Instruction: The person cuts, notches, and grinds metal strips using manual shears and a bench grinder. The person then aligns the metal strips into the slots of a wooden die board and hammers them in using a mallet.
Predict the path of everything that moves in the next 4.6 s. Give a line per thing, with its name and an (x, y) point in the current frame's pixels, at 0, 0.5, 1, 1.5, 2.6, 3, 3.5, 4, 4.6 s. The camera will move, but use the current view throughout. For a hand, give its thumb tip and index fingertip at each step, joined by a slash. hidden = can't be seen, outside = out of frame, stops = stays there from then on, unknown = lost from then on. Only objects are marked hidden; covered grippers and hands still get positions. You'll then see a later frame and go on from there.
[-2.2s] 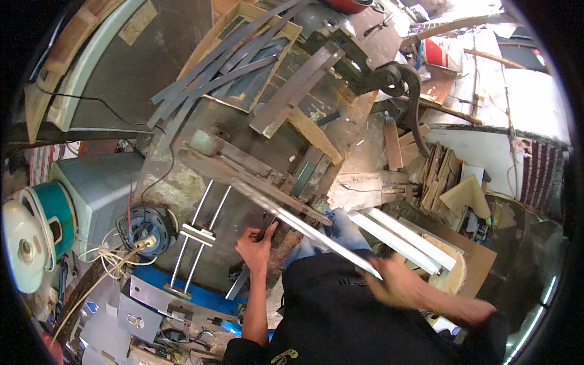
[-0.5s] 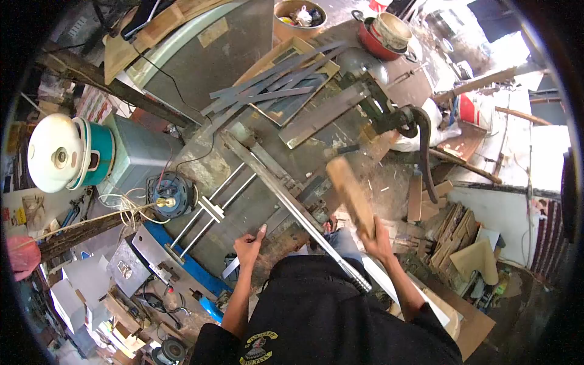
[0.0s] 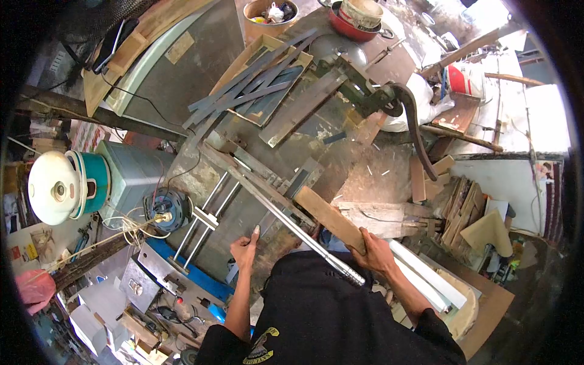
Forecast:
long dark notched metal strip: (271, 217) (269, 217) (259, 218) (274, 183) (310, 173) (310, 173) (309, 172) (311, 171) (313, 176)
chrome lever handle of the manual shear: (297, 230) (297, 230) (297, 230) (297, 230) (272, 218) (270, 217) (270, 218) (280, 224) (293, 222)
long wooden block: (330, 217) (318, 204) (325, 150) (335, 167) stops
left hand: (256, 230)/(252, 246) (255, 231)/(250, 244) (250, 234)/(243, 243) (266, 221)/(246, 215) (275, 213)/(263, 218) (272, 212)/(264, 213) (274, 209)/(263, 213) (274, 213)/(261, 215) (273, 225)/(261, 225)
right hand: (352, 249)/(362, 230) (337, 237)/(348, 222) (326, 169)/(339, 159) (329, 219)/(322, 229) (301, 262)/(317, 259) (307, 255)/(318, 254) (304, 260)/(317, 258) (325, 270)/(333, 265) (322, 257)/(328, 255)

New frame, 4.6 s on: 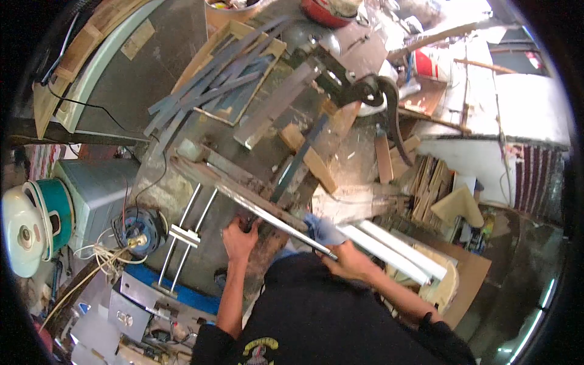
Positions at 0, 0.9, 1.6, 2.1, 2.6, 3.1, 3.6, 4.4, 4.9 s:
long dark notched metal strip: (292, 171) (276, 191) (307, 117) (410, 351) outside outside (345, 353) outside outside
left hand: (258, 229)/(244, 232) (238, 252)/(238, 252) (226, 270)/(220, 270) outside outside outside (344, 355)/(345, 352) outside outside
right hand: (320, 258)/(323, 254) (302, 139)/(300, 142) (342, 94)/(342, 95) (449, 274)/(461, 254) outside outside outside outside outside

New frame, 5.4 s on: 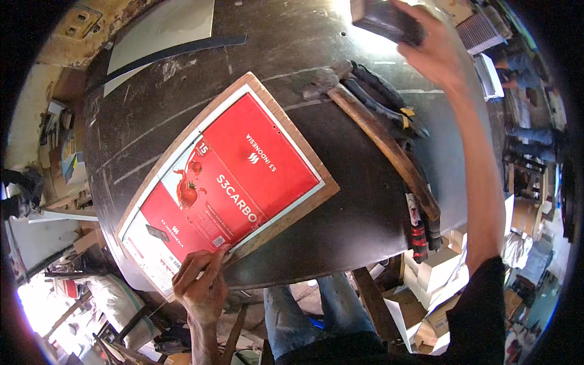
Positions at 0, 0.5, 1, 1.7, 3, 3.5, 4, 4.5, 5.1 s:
long dark notched metal strip: (235, 245) (232, 248) (231, 249) (228, 251) (201, 274) (187, 283) (181, 287) (205, 269) (239, 251)
white block mallet with black taped grip: (383, 18) (374, 166) (299, 227) (303, 251) (213, 286) (208, 283) (200, 302) (193, 305) (371, 235)
left hand: (214, 263)/(222, 246) (216, 263)/(221, 248) (217, 266)/(219, 251) (217, 263)/(220, 252) (158, 304)/(154, 297) (157, 304)/(154, 297) (158, 304)/(155, 300) (159, 308)/(154, 299) (252, 269)/(241, 243)
right hand: (401, 39)/(396, 6) (388, 218)/(374, 188) (314, 264)/(332, 207) (306, 273)/(339, 240) (231, 312)/(215, 284) (224, 310)/(210, 282) (210, 328)/(196, 305) (211, 336)/(187, 305) (353, 278)/(386, 241)

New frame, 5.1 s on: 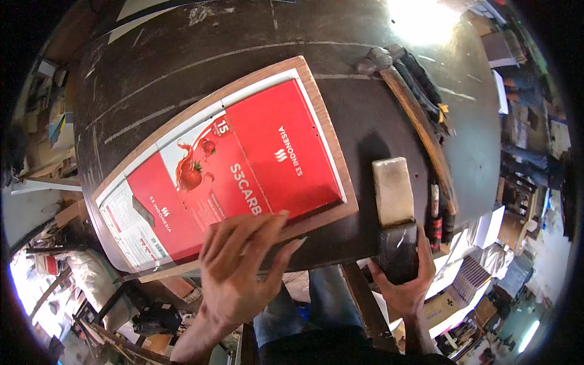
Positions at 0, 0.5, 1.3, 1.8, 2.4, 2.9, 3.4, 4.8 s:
long dark notched metal strip: (274, 224) (246, 229) (230, 245) (190, 272) (169, 289) (168, 292) (166, 297) outside
white block mallet with black taped grip: (396, 219) (391, 230) (409, 175) stops
small flat dark metal piece: (143, 212) (143, 212) (143, 212) (145, 222) (139, 276) (146, 292) hidden (136, 297)
left hand: (284, 246)/(280, 215) (288, 225)/(301, 215) (324, 198)/(310, 152) (172, 306)/(159, 294) (169, 304)/(159, 294) (167, 302)/(160, 294) (163, 302)/(159, 299) unknown
right hand: (377, 261)/(413, 225) (380, 281)/(392, 250) (439, 174)/(448, 141) (159, 217)/(153, 208) (154, 284)/(154, 280) (157, 281)/(149, 279) (151, 283)/(153, 272) unknown

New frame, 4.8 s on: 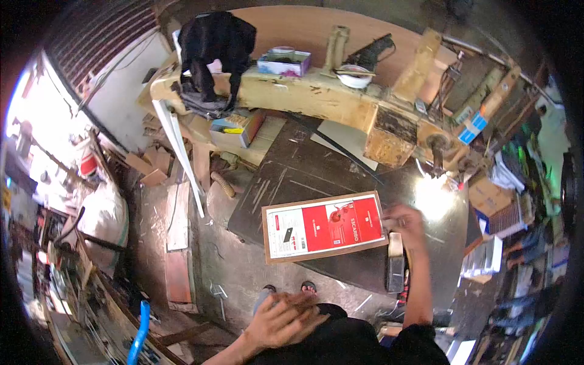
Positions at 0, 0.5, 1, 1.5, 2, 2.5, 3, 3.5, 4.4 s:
long dark notched metal strip: (342, 258) (281, 262) (124, 328) outside outside outside stops
blue lever handle of the bench tool: (141, 332) (141, 332) (141, 332) (141, 332) (147, 340) (134, 354) (129, 361) (130, 359) (139, 349)
left hand: (317, 321)/(314, 308) (258, 323)/(232, 313) (135, 355)/(117, 346) outside outside outside stops
right hand: (386, 224)/(384, 219) (345, 213)/(351, 210) (134, 313)/(128, 311) outside/(87, 364) (141, 345)/(145, 337) (120, 362)/(124, 351) outside/(117, 361) outside/(117, 359) (120, 358)/(122, 348)

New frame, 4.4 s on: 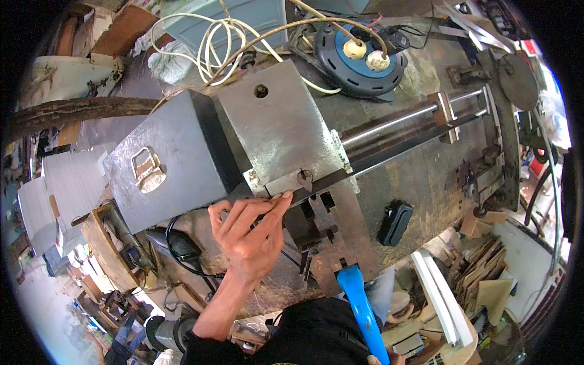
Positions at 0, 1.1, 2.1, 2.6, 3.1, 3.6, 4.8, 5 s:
long dark notched metal strip: (360, 167) (376, 158) (397, 146) (486, 357) outside outside outside outside
blue lever handle of the bench tool: (363, 312) (356, 297) (359, 302) (358, 287) (373, 302) (373, 302) hidden hidden
left hand: (274, 208)/(288, 195) (287, 202)/(292, 195) (281, 201)/(289, 194) outside outside outside outside outside
right hand: (372, 357)/(379, 350) (364, 343)/(377, 339) (372, 357)/(375, 347) (365, 333)/(370, 330) outside outside outside outside

